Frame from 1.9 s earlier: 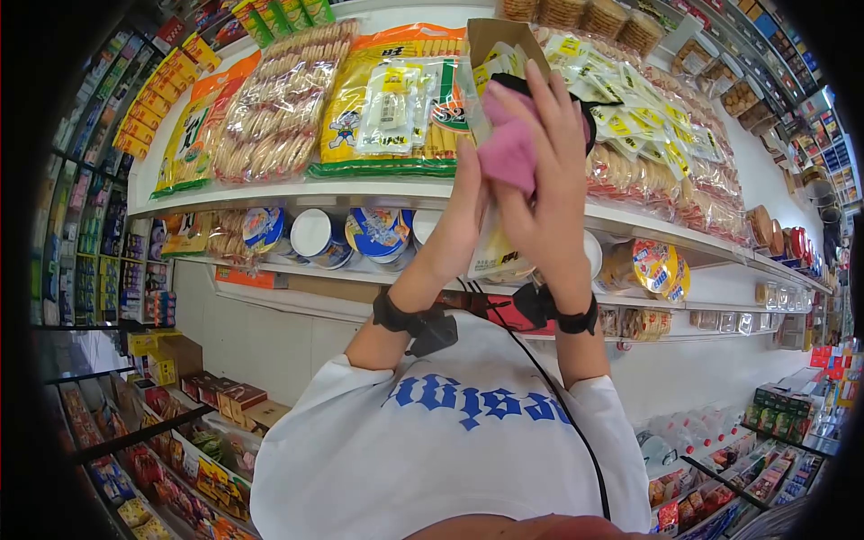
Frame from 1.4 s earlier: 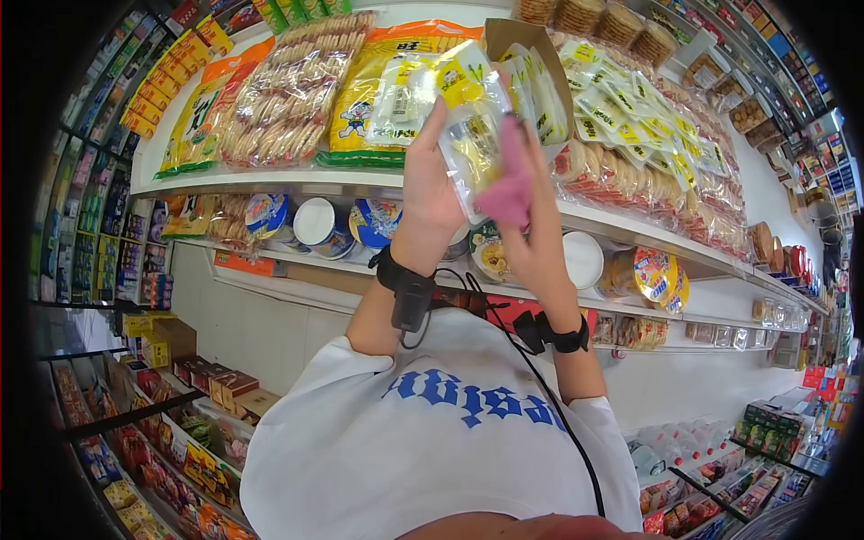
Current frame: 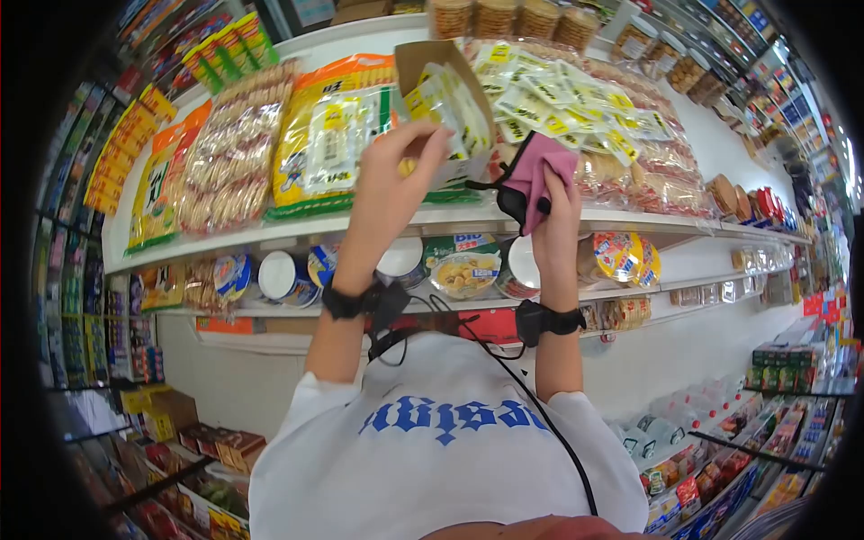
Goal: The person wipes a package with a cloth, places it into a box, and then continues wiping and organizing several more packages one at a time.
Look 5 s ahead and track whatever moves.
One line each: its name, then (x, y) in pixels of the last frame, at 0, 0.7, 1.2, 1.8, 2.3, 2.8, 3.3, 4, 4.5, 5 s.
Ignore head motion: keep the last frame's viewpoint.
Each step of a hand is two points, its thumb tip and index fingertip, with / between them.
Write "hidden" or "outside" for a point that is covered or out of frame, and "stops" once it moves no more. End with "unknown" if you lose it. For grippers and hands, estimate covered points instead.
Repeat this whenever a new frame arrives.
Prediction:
pink cloth with black trim: (536, 175) (533, 198) (491, 196) (438, 220) (434, 214) (484, 200) (413, 248) (409, 218) (450, 228) (522, 208)
white and yellow snack packet: hidden (458, 114) (448, 163) (443, 157) (434, 162) (416, 174) (453, 169) (407, 159) (400, 169) (415, 179)
left hand: (443, 140)/(446, 132) (464, 108)/(467, 83) (435, 187)/(416, 138) (412, 178)/(427, 150) (385, 173)/(435, 154) (369, 144)/(390, 123) (358, 153)/(432, 114) (372, 152)/(411, 133) (353, 136)/(402, 111) (422, 172)/(407, 156)
right hand: (548, 169)/(544, 158) (547, 195)/(545, 183) (470, 200)/(476, 175) (425, 234)/(450, 154) (421, 228)/(403, 172) (459, 231)/(462, 186) (413, 267)/(397, 186) (417, 235)/(388, 171) (440, 236)/(441, 190) (505, 212)/(502, 199)

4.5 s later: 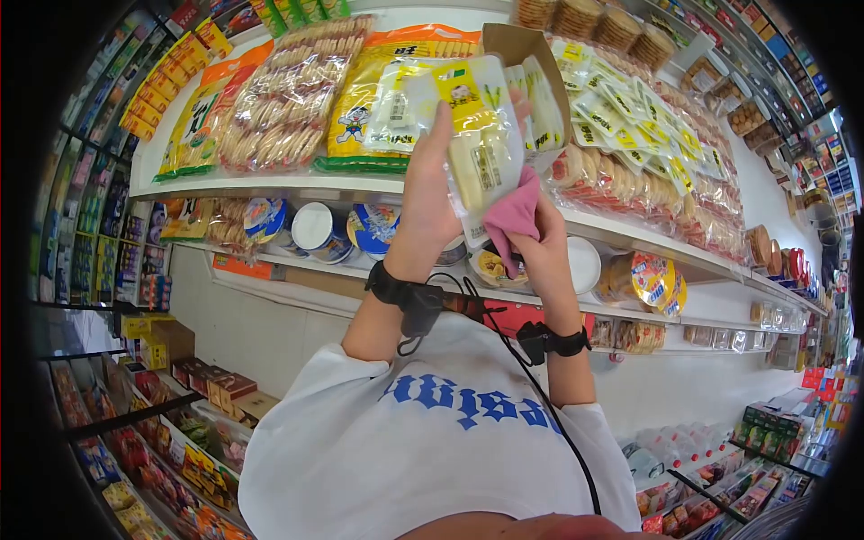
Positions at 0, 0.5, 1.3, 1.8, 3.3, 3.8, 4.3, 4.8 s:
pink cloth with black trim: (513, 216) (585, 213) (595, 194) (599, 216) (513, 198) (566, 188) (540, 211) (549, 179)
white and yellow snack packet: (479, 146) (488, 160) (670, 121) stops
white and yellow snack packet: hidden hidden hidden (534, 101) (509, 140) (503, 152) (531, 138) (518, 224)
left hand: (444, 100)/(495, 88) (506, 154)/(491, 134) (550, 120)/(555, 103) (548, 103)/(551, 88) (470, 132)/(524, 130) (476, 103)/(465, 62) (514, 125)/(517, 87) (526, 151)/(558, 148)
right hand: (503, 222)/(511, 176) (568, 212)/(567, 199) (616, 184)/(611, 175) (622, 210)/(617, 197) (491, 207)/(493, 144) (541, 213)/(542, 195) (523, 227)/(558, 161) (538, 189)/(560, 119)

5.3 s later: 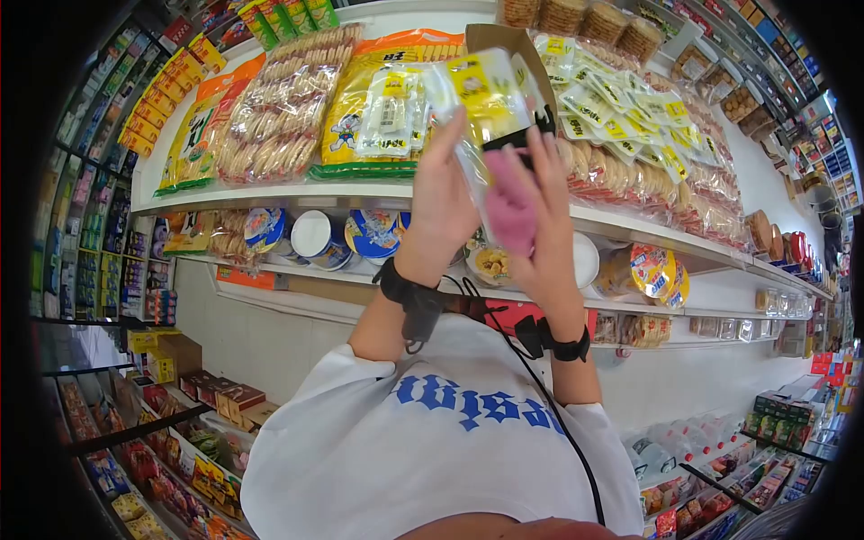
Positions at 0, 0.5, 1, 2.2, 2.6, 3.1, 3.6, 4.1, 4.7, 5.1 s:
pink cloth with black trim: (513, 200) (559, 174) (564, 213) (569, 222) (571, 220) (566, 216) (561, 213) (576, 209) (572, 227) (572, 228)
white and yellow snack packet: (486, 128) (459, 130) (489, 134) (495, 163) (497, 163) (488, 151) (498, 152) (513, 139) (536, 219) (537, 220)
left hand: (464, 112)/(485, 93) (428, 93)/(460, 68) (467, 95)/(491, 70) (469, 118)/(497, 100) (473, 124)/(494, 108) (484, 132)/(479, 111) (496, 136)/(499, 114) (492, 155)/(493, 139) (534, 205)/(535, 191) (541, 202)/(544, 190)
right hand: (508, 221)/(508, 150) (545, 204)/(538, 184) (550, 233)/(552, 207) (554, 239)/(556, 207) (544, 240)/(556, 211) (537, 238)/(552, 201) (536, 225)/(552, 197) (546, 221)/(564, 182) (550, 232)/(559, 208) (551, 230)/(559, 211)

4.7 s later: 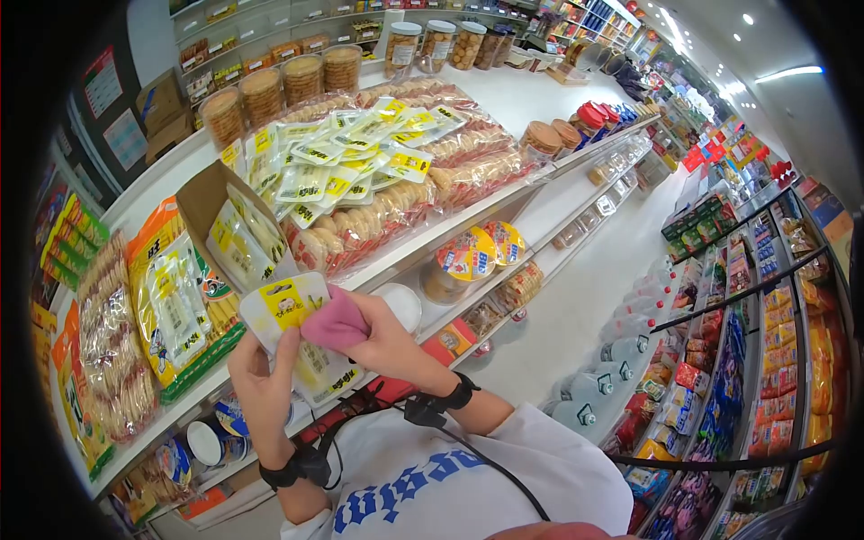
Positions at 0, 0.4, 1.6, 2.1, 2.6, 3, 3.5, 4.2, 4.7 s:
pink cloth with black trim: (335, 321) (334, 323) (298, 315) (292, 327) (322, 300) (322, 341) (347, 334) (372, 286) (343, 319)
white and yellow snack packet: (304, 340) (303, 342) (268, 302) (249, 307) (235, 326) (259, 304) (252, 280) (256, 299) (266, 316)
left hand: (292, 332)/(288, 317) (294, 327)/(292, 311) (258, 322)/(274, 285) (224, 323)/(240, 285) (185, 328)/(207, 281) (254, 315)/(242, 289) (271, 314)/(277, 301) (258, 321)/(272, 324) (299, 329)/(289, 311)
right hand: (321, 340)/(314, 315) (319, 340)/(314, 319) (296, 341)/(286, 269) (286, 358)/(281, 272) (317, 339)/(300, 274) (318, 360)/(304, 338) (325, 342)/(314, 321) (363, 296)/(359, 281) (316, 337)/(311, 299)

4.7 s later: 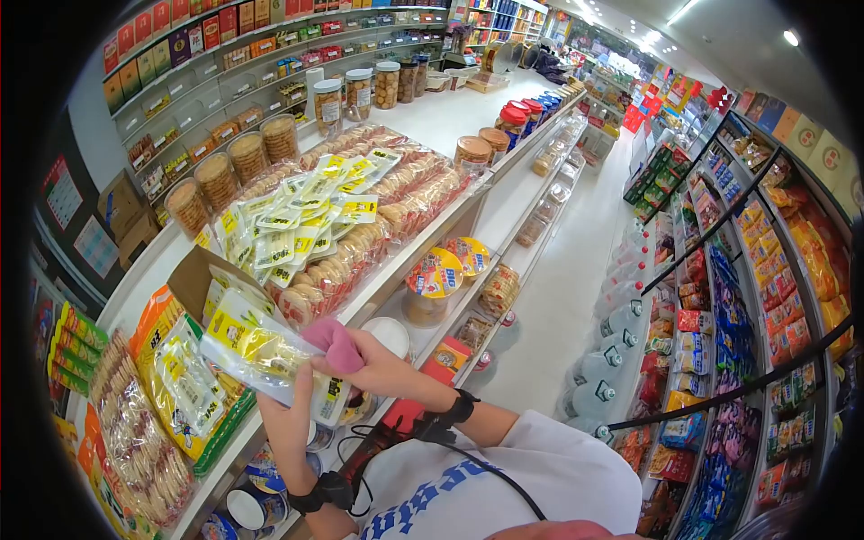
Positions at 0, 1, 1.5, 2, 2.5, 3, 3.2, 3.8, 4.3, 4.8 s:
pink cloth with black trim: (333, 346) (310, 351) (299, 372) (312, 368) (327, 256) (359, 290) (352, 299) (349, 313) (347, 320) (328, 344)
white and yellow snack packet: (270, 358) (295, 376) (257, 349) (233, 365) (301, 208) stops
left hand: (300, 365)/(288, 355) (305, 375)/(312, 354) (239, 364)/(258, 344) (216, 373)/(210, 350) (240, 345)/(235, 325) (261, 318)/(251, 313) (257, 305)/(243, 298) (263, 312)/(258, 316) (252, 285)/(249, 294) (270, 368)/(267, 356)
right hand: (315, 364)/(304, 337) (306, 385)/(279, 335) (314, 420)/(275, 378) (303, 385)/(280, 355) (316, 240)/(320, 232) (359, 283)/(363, 281) (353, 289)/(365, 290) (352, 310)/(357, 293) (350, 308)/(357, 301) (304, 349)/(294, 325)

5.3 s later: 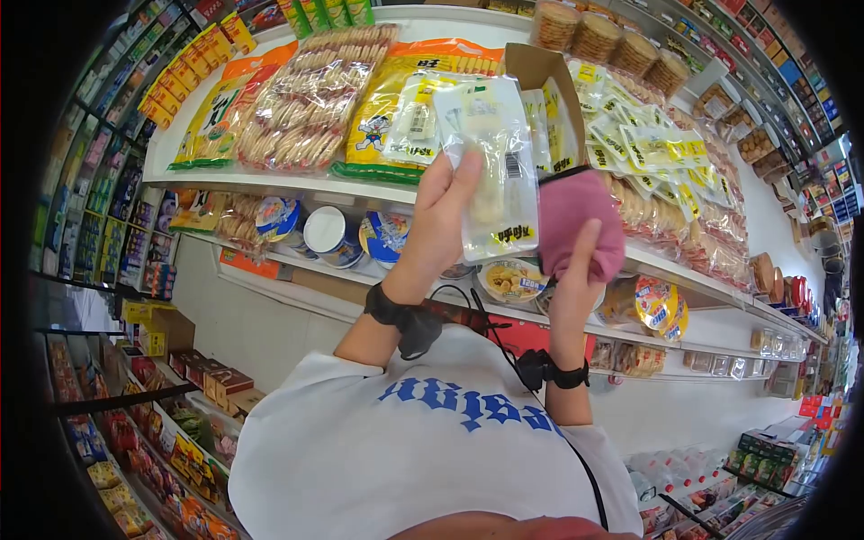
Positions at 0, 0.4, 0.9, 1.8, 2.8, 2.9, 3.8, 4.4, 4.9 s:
pink cloth with black trim: (578, 223) (500, 219) (535, 178) (487, 221) (569, 249) (575, 251) (597, 219) (661, 197) (623, 236)
white and yellow snack packet: (489, 165) (519, 145) (497, 228) (528, 175) (509, 176) (506, 174) (554, 249) (668, 138) (659, 135)
left hand: (472, 156)/(491, 138) (481, 180)/(486, 131) (467, 161)/(510, 145) (423, 152)/(508, 129) (500, 164)/(504, 151) (491, 173)/(499, 169) (537, 261)/(545, 250) (556, 175)/(556, 165) (551, 140)/(546, 131)
right hand: (570, 224)/(562, 215) (454, 262)/(497, 191) (508, 207)/(524, 141) (454, 268)/(468, 191) (532, 232)/(534, 205) (551, 225)/(546, 207) (578, 231)/(590, 181) (664, 174)/(662, 162) (635, 234)/(636, 220)

